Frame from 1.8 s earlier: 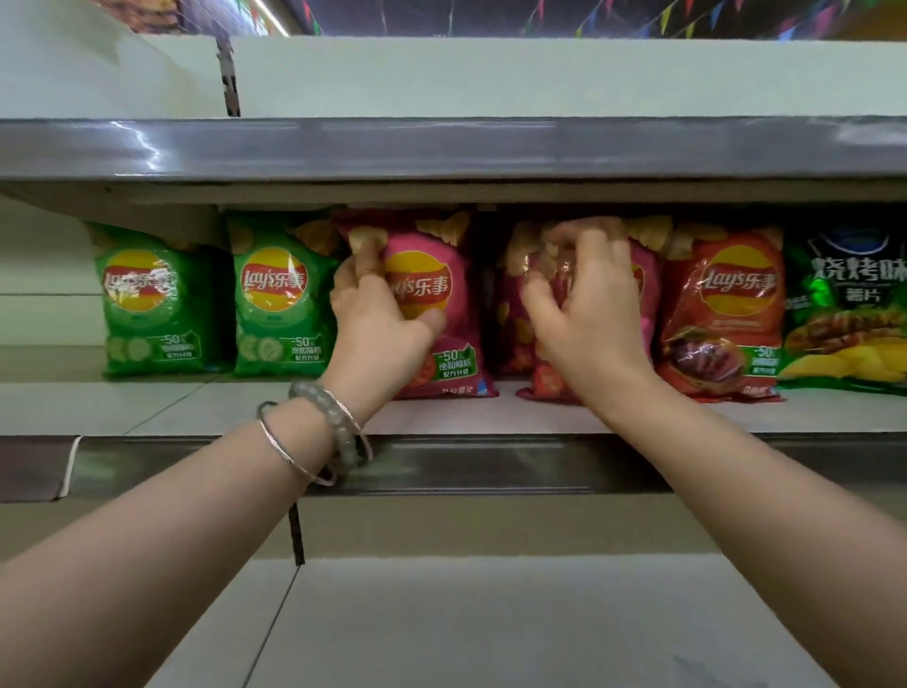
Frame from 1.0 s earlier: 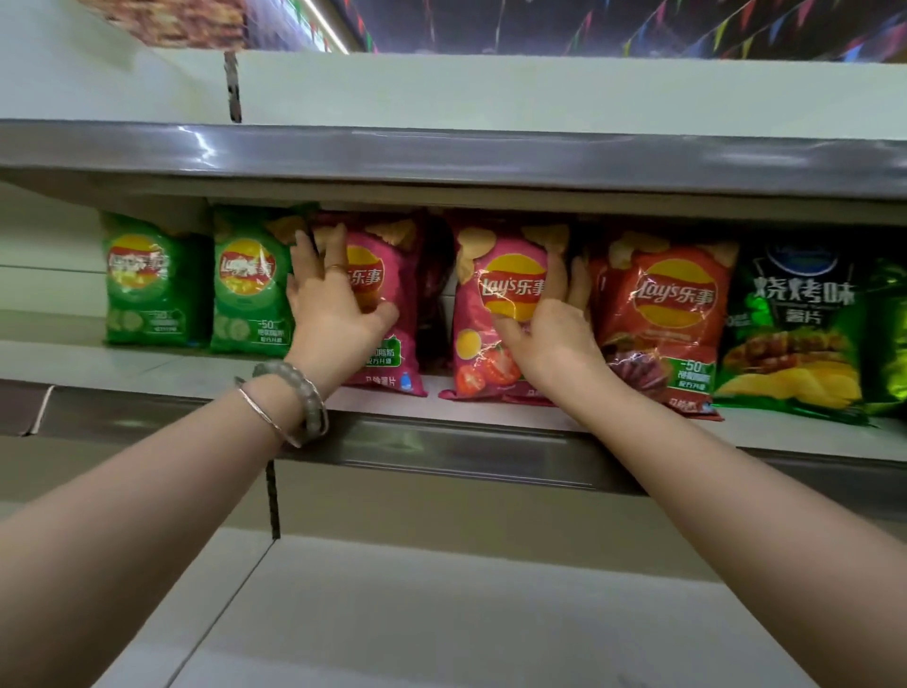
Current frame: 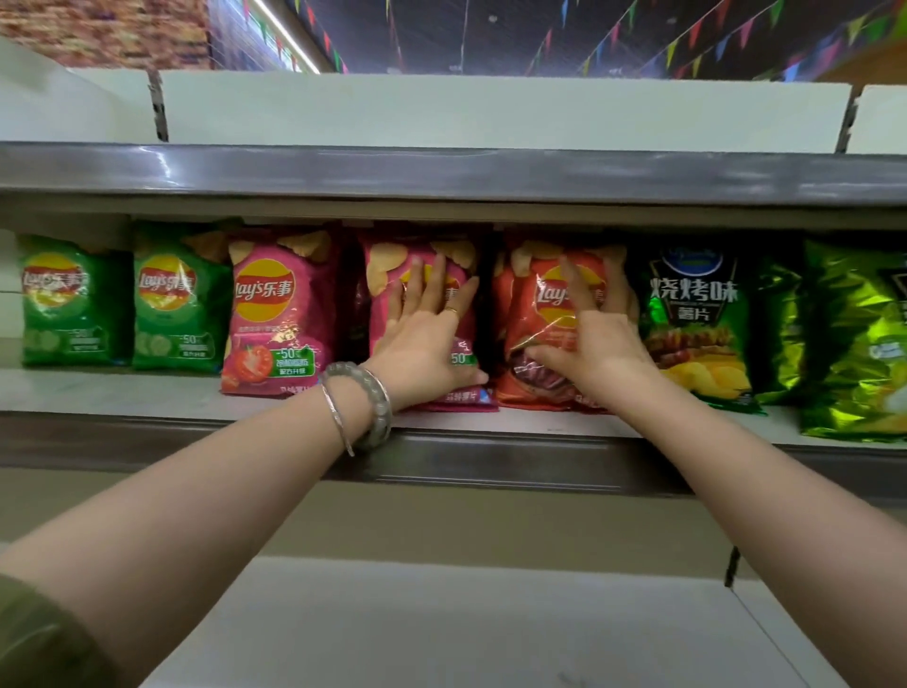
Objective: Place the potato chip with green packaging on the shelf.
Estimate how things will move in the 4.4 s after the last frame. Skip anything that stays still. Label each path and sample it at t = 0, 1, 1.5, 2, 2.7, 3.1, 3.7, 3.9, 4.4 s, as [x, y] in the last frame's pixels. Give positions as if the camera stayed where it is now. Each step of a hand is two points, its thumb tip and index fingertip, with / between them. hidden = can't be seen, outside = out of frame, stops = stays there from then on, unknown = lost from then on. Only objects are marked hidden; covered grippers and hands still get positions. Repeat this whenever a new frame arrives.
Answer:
red Lay's chip bag: [561, 323] [542, 319] [553, 317] [531, 319] [504, 322] stops
dark green Copico barbecue chip bag: [694, 323] [694, 323] [691, 322] [662, 320] [693, 322] [681, 319] stops
light green Copico cucumber chip bag: [867, 340] [867, 340] [867, 340] [867, 340] [867, 340] [872, 335] [826, 331] [819, 331] [877, 335]
left hand: [487, 369]/[473, 265] [544, 364]/[557, 300] [634, 360]/[627, 284] [617, 359]/[610, 282] [743, 353]/[738, 278] outside/[826, 292] [884, 388]/[807, 293] [886, 392]/[811, 297] outside
right hand: [530, 343]/[563, 254] [513, 344]/[518, 273] [662, 309]/[700, 245] [637, 363]/[665, 270] [777, 306]/[769, 250] [893, 338]/outside [848, 336]/outside [846, 336]/[904, 271] outside

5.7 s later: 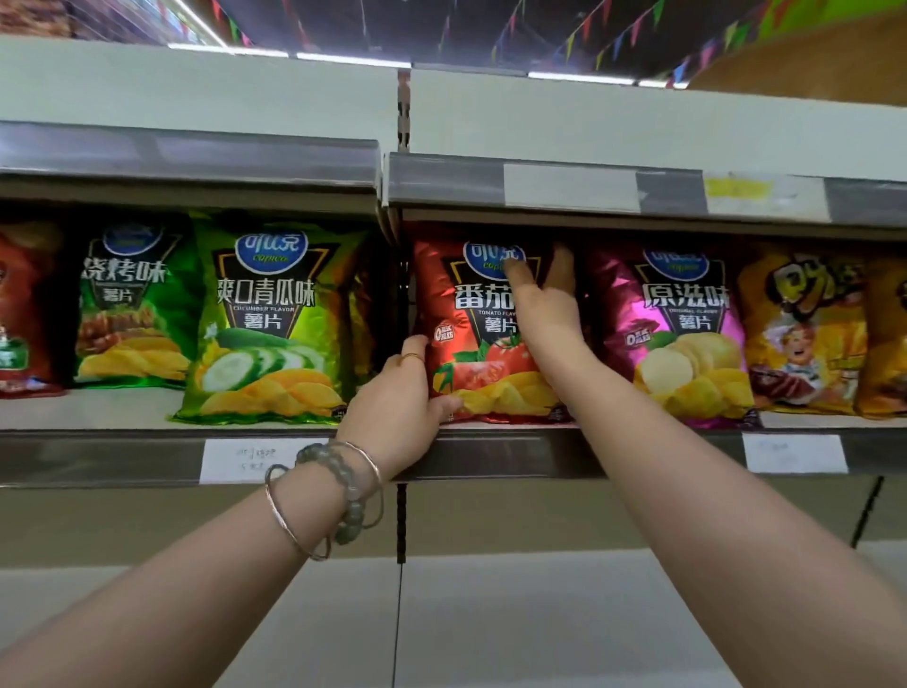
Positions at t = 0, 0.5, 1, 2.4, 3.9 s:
magenta Copico chip bag: [673, 332] [673, 332] [645, 328] [641, 329] [619, 331]
yellow potato stick bag: [801, 329] [801, 329] [801, 329] [803, 331] [775, 332]
left hand: [458, 391]/[423, 329] [494, 391]/[456, 291] [672, 407]/[624, 302] [732, 397]/[725, 271] outside/[903, 310]
right hand: [511, 254]/[557, 235] [554, 265]/[572, 232] [671, 385]/[725, 300] [817, 305]/[845, 292] outside/[904, 306]

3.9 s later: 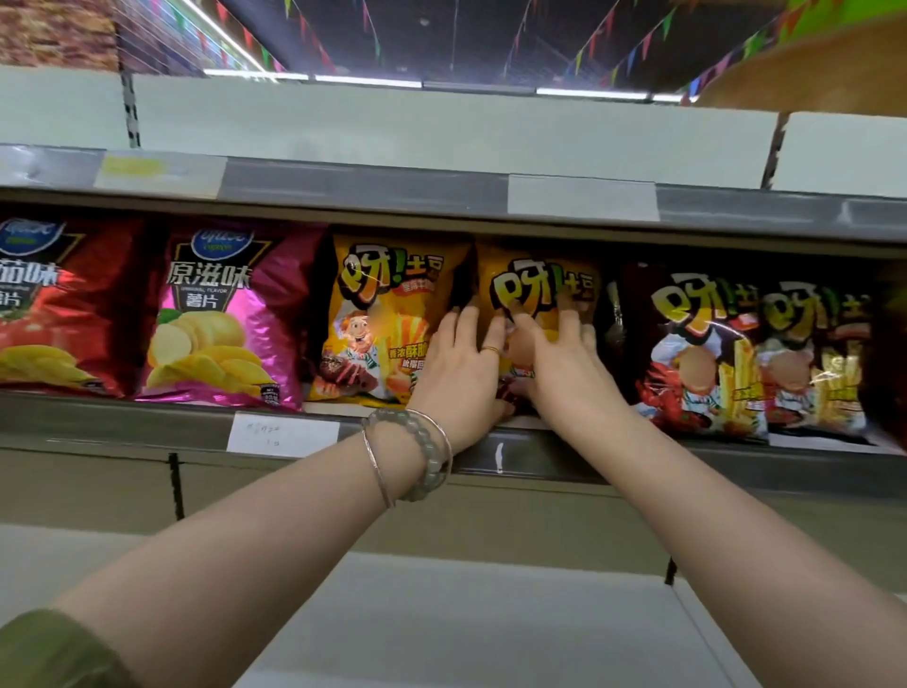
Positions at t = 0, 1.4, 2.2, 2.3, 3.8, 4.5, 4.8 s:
dark brown potato stick bag: [694, 352] [687, 347] [678, 343] [680, 340] [645, 344] stops
dark brown potato stick bag: [813, 355] [813, 355] [802, 351] [787, 345] [808, 352] [788, 350] [788, 350]
left hand: [509, 396]/[497, 302] [704, 412]/[634, 304] [739, 406]/[699, 278] [763, 396]/[747, 277] [851, 415]/[848, 326] outside outside
right hand: [524, 373]/[514, 300] [694, 366]/[751, 288] [801, 350]/[831, 281] [760, 382]/[782, 299] outside outside outside

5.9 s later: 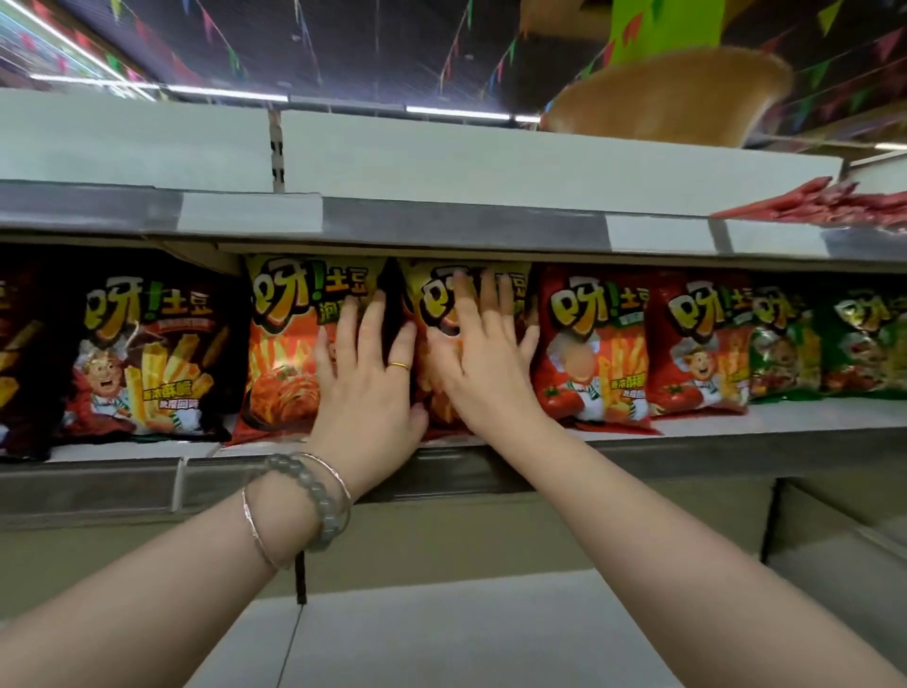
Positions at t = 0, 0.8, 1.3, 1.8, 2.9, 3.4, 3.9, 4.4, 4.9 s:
red potato stick bag: [595, 348] [604, 348] [608, 349] [597, 348] [601, 346] [581, 346] [573, 346] [580, 347] [563, 348]
left hand: [415, 402]/[407, 317] [499, 401]/[494, 326] [545, 398]/[533, 320] [578, 301]/[543, 334] [667, 381]/[654, 298] [637, 390]/[632, 304] [631, 395]/[626, 305] [651, 387]/[651, 302] [753, 381]/[750, 317]
right hand: [429, 326]/[454, 272] [566, 372]/[569, 302] [577, 364]/[593, 291] [610, 356]/[641, 304] [693, 351]/[723, 305] [680, 363]/[685, 329] [695, 346]/[706, 298] [696, 365]/[710, 302] [762, 367]/[759, 298]

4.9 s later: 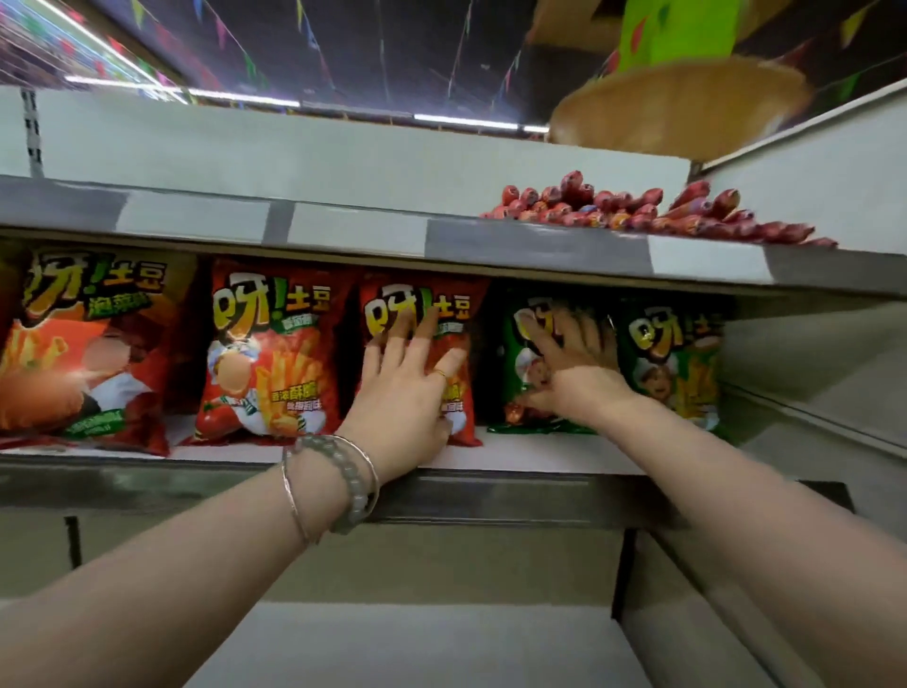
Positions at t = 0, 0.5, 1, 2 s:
green potato stick bag: [675, 363] [675, 363] [664, 368] [651, 367]
left hand: [455, 406]/[464, 330] [459, 409]/[455, 318] [566, 415]/[562, 357] [554, 402]/[569, 331]
right hand: [518, 391]/[524, 311] [498, 398]/[505, 316] [630, 341]/[652, 313] [630, 360]/[666, 298]

